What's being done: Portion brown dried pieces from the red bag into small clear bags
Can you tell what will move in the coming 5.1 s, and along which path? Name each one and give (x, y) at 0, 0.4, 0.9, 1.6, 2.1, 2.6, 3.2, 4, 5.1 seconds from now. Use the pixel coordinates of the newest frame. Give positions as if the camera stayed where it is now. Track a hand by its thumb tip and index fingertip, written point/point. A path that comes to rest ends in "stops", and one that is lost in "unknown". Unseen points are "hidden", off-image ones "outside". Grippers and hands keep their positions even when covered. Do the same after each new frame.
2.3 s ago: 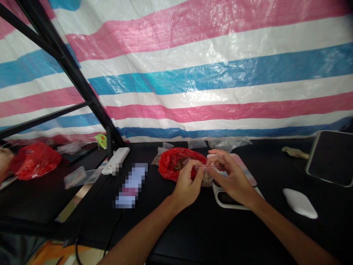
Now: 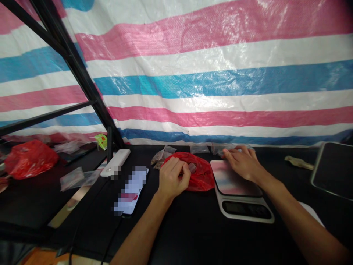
red plastic bag of dried pieces: (193, 172) (193, 172) (193, 172) (188, 175) (193, 176) (187, 176) (187, 176) hidden (194, 182)
small clear zip bag: (225, 150) (219, 148) (191, 163) (172, 160) (180, 163) (178, 161) (172, 159) hidden (181, 167)
small clear plastic scoop cup: (192, 167) (192, 167) (192, 168) (192, 169) (200, 160) (197, 170) (195, 160) (192, 173) (187, 166)
left hand: (185, 165)/(187, 170) (188, 165)/(189, 161) (195, 169)/(194, 154) (176, 157)/(176, 160) (180, 169)/(178, 160) (175, 166)/(178, 159) (175, 162)/(178, 162) unknown
right hand: (222, 153)/(221, 157) (224, 154)/(217, 151) (206, 172)/(194, 160) (196, 169)/(189, 167) (204, 162)/(200, 158) (201, 175)/(195, 170) (202, 165)/(194, 157) (196, 175)/(189, 168) (188, 170)/(184, 162)

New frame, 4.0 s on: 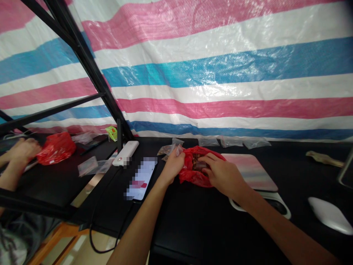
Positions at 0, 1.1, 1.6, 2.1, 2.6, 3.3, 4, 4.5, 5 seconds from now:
red plastic bag of dried pieces: hidden (206, 172) (206, 172) (206, 172) (206, 172) (206, 172) (201, 166) stops
small clear zip bag: hidden (190, 159) (193, 159) (192, 159) (194, 158) (194, 157) (177, 150) stops
small clear plastic scoop cup: (201, 165) (196, 158) (199, 156) (201, 155) (202, 156) (202, 153) (205, 158) (204, 165) (204, 167)
right hand: (205, 168)/(198, 161) (197, 161)/(193, 154) (200, 161)/(198, 151) (209, 157)/(200, 151) (206, 160)/(201, 152) (208, 157)/(202, 147) (211, 163)/(202, 156) (208, 169)/(200, 163) (203, 168)/(197, 162)

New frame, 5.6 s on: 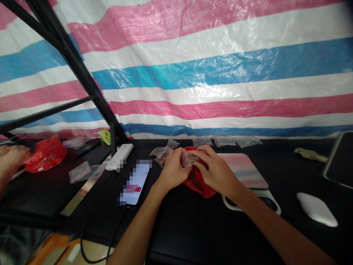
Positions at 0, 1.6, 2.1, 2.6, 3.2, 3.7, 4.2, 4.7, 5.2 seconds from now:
red plastic bag of dried pieces: (197, 177) hidden (197, 168) (197, 172) stops
small clear zip bag: (185, 159) hidden (176, 157) (180, 155) (187, 161) (188, 161) (181, 161) (174, 157) (177, 157)
small clear plastic scoop cup: (192, 158) (198, 169) (199, 165) (196, 154) (193, 159) (194, 156) (201, 161) stops
right hand: (198, 161)/(188, 153) (204, 172)/(194, 169) (201, 169)/(195, 165) (199, 159)/(196, 152) (194, 165)/(186, 153) (197, 159)/(192, 150) (205, 162)/(198, 158) (203, 164)/(200, 158) (210, 167)/(197, 158)

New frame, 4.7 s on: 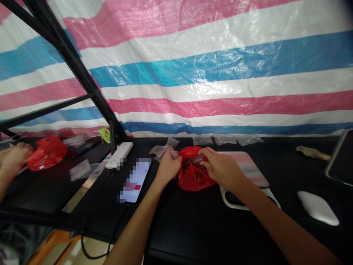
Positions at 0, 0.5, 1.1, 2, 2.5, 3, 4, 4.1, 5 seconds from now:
red plastic bag of dried pieces: (195, 169) (196, 169) (195, 170) (198, 167) (193, 160) (189, 160) (196, 156) (197, 156) (199, 157)
small clear zip bag: (174, 155) (176, 155) (171, 154) (180, 164) (175, 167) (173, 161) (170, 151) (171, 152) (174, 155)
small clear plastic scoop cup: (198, 159) (199, 161) (191, 159) (199, 153) (203, 142) (196, 149) (196, 161) stops
left hand: (181, 159)/(179, 156) (183, 156)/(180, 155) (179, 157)/(177, 154) (188, 170)/(182, 160) (186, 150)/(183, 157) unknown
right hand: (203, 162)/(200, 156) (209, 164)/(196, 156) (195, 163)/(188, 161) (198, 157)/(199, 151) (201, 144)/(203, 143) (195, 150)/(197, 148) (201, 166)/(195, 160) (198, 167)/(194, 161) (196, 166)/(196, 162)

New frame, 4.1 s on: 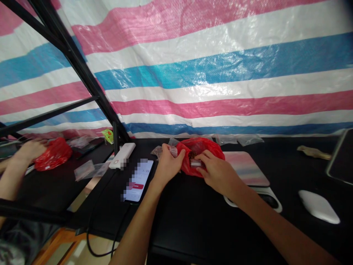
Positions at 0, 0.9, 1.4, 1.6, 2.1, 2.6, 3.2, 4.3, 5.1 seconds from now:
small clear zip bag: (173, 152) (175, 155) (172, 150) (175, 150) (185, 158) (187, 159) (178, 153) stops
small clear plastic scoop cup: (196, 163) (195, 162) (195, 159) (198, 152) (191, 155) (190, 157) (200, 159) (196, 160) (197, 162)
left hand: (182, 153)/(173, 150) (181, 159)/(180, 154) (181, 152)/(176, 147) (182, 149)/(175, 145) (192, 160)/(191, 156) (196, 160)/(193, 155) (185, 150)/(180, 153) (182, 158)/(181, 155) (185, 156)/(182, 155)
right hand: (199, 167)/(195, 161) (197, 166)/(197, 162) (196, 163)/(196, 158) (200, 158)/(200, 151) (198, 159)/(188, 150) (199, 160)/(185, 153) (207, 159)/(199, 157) (200, 164)/(197, 159) (201, 165)/(196, 160)

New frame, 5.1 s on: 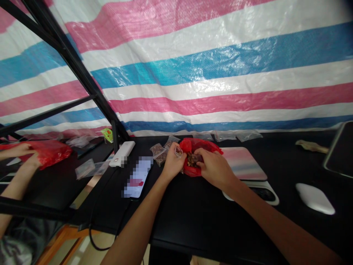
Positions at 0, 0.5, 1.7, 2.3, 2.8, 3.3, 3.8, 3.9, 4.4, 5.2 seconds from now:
small clear zip bag: (179, 152) (180, 152) (178, 151) (177, 152) (184, 154) (195, 150) (239, 161) (238, 162) (239, 162) (234, 150)
small clear plastic scoop cup: (196, 158) (199, 148) (201, 155) hidden hidden hidden (200, 156) stops
left hand: (184, 153)/(181, 152) (185, 151)/(184, 151) (184, 150)/(180, 148) (184, 148)/(177, 147) (191, 158)/(185, 146) (202, 162)/(195, 143) (187, 151)/(189, 159) (185, 150)/(187, 157) (183, 148)/(181, 144) (179, 152)/(182, 146)
right hand: (200, 162)/(195, 157) (200, 152)/(196, 146) (204, 155)/(196, 148) (195, 164)/(195, 166) (190, 163)/(188, 160) (201, 143)/(203, 136) (229, 148)/(225, 150) (228, 145)/(222, 145) (236, 159)/(234, 146) (230, 155)/(229, 149)

